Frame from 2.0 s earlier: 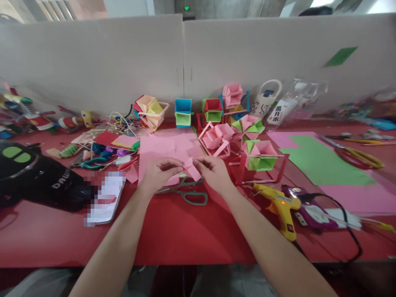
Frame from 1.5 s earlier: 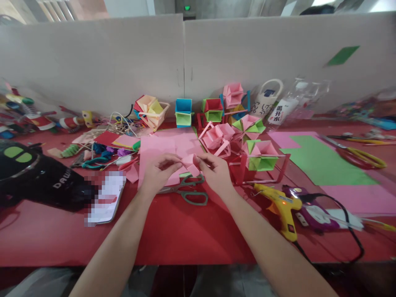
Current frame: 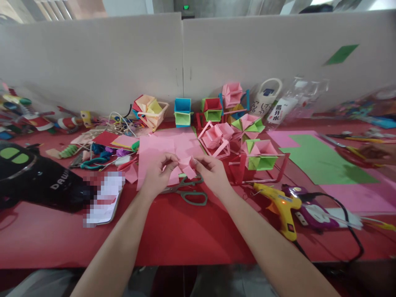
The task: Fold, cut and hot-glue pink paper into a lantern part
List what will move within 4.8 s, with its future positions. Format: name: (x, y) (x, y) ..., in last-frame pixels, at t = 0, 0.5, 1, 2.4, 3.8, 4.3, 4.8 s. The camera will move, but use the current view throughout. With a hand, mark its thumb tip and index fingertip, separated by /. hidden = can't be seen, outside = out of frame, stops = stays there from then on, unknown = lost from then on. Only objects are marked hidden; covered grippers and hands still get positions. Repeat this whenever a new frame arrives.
small folded pink paper piece: (187, 167) (188, 168) (186, 167) (187, 173) (165, 151) (154, 146) (159, 145)
pink paper sheet: (161, 153) (161, 153) (161, 153) (161, 153) (161, 153) (157, 163) (169, 158)
left hand: (178, 162)/(177, 163) (183, 166)/(182, 164) (180, 163)/(181, 163) (187, 167)/(187, 167) (162, 156)/(161, 158) (148, 152)/(148, 154) (154, 151)/(154, 149)
right hand: (191, 160)/(190, 165) (192, 160)/(189, 164) (192, 160)/(185, 163) (189, 165)/(185, 169) (189, 163)/(196, 176) (186, 166)/(190, 177) (187, 165)/(190, 160)

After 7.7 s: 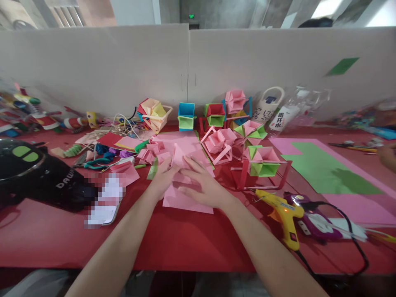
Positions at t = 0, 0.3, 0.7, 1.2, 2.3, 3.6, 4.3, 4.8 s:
pink paper sheet: (187, 181) (188, 183) (190, 200) (197, 199) (201, 196) (213, 207) (203, 183) (191, 176)
left hand: (182, 164)/(181, 156) (185, 165)/(184, 155) (193, 182)/(195, 160) (197, 187)/(198, 161) (199, 186)/(200, 166) (203, 180)/(201, 173) (181, 162)/(178, 157) (171, 157)/(163, 151)
right hand: (181, 192)/(176, 172) (189, 177)/(184, 172) (197, 161)/(197, 168) (205, 157)/(208, 167) (210, 154)/(212, 161) (199, 158)/(192, 160) (213, 148)/(191, 161) (198, 166)/(196, 163)

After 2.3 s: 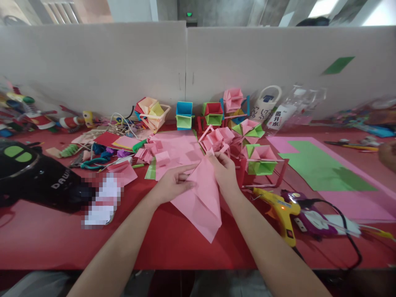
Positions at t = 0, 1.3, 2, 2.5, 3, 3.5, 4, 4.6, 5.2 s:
pink paper sheet: (199, 195) (211, 206) (201, 181) (189, 175) (192, 176) stops
left hand: (197, 185)/(198, 165) (201, 179)/(199, 172) (178, 161)/(176, 157) (169, 156)/(161, 150) (169, 158)/(162, 151) (170, 161)/(163, 152) (170, 161)/(162, 151) (163, 153)/(158, 148) (160, 153)/(156, 148)
right hand: (208, 153)/(210, 160) (196, 157)/(190, 159) (211, 147)/(189, 160) (196, 165)/(193, 162) (197, 163)/(195, 160) (198, 162)/(197, 162) (198, 162)/(198, 166) (200, 160)/(198, 159) (200, 161)/(199, 159)

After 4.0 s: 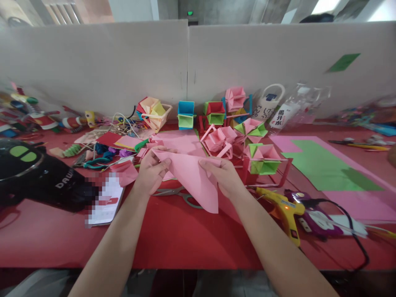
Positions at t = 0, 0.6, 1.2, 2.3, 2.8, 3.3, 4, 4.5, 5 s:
left hand: (173, 161)/(165, 151) (166, 153)/(160, 148) (162, 152)/(158, 148) (160, 151)/(157, 147) (155, 150)/(152, 146) (172, 156)/(167, 152) (168, 154)/(164, 154) (159, 150)/(158, 151) (152, 147)/(154, 150)
right hand: (201, 162)/(200, 165) (203, 160)/(201, 159) stops

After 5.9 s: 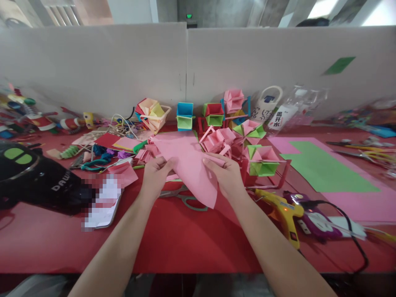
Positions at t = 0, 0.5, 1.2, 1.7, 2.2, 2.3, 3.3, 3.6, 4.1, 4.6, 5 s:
pink paper sheet: (191, 167) (194, 168) (193, 165) (195, 164) (194, 158) (192, 158) (189, 173) (184, 200) (186, 215) (173, 202) (176, 187)
left hand: (176, 159)/(175, 165) (182, 163)/(179, 170) (183, 165)/(181, 167) (186, 166)/(181, 174) (182, 164)/(177, 173) (179, 163)/(175, 172) (171, 163)/(170, 171) (176, 180)/(174, 188) (185, 190)/(186, 197) (167, 182)/(167, 186) (162, 171)/(163, 174)
right hand: (204, 160)/(204, 153) (208, 157)/(207, 151) (208, 156)/(209, 150) (211, 154)/(214, 149) (210, 155)/(213, 150) (209, 156)/(213, 150) (220, 147)/(208, 151) (231, 141)/(212, 153) (188, 192)/(186, 197) (201, 182)/(204, 190) (212, 159)/(211, 164)

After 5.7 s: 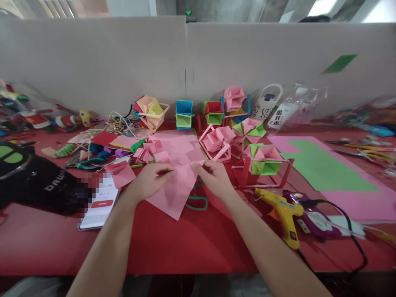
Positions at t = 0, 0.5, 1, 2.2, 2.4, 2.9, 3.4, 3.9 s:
pink paper sheet: (175, 188) (183, 177) (182, 154) (185, 161) (184, 161) (193, 175) (192, 178) (184, 204)
left hand: (174, 173)/(175, 177) (167, 166)/(167, 169) (156, 155)/(159, 153) (169, 157)/(167, 156) (167, 157)/(166, 157) (162, 161)/(160, 161) (172, 170)/(162, 167) (185, 190)/(180, 197)
right hand: (192, 164)/(197, 176) (212, 152)/(206, 155) (223, 151)/(211, 159) (197, 161)/(195, 163) (198, 160)/(197, 166) (203, 161)/(201, 159) (197, 163)/(201, 156) (187, 188)/(182, 171)

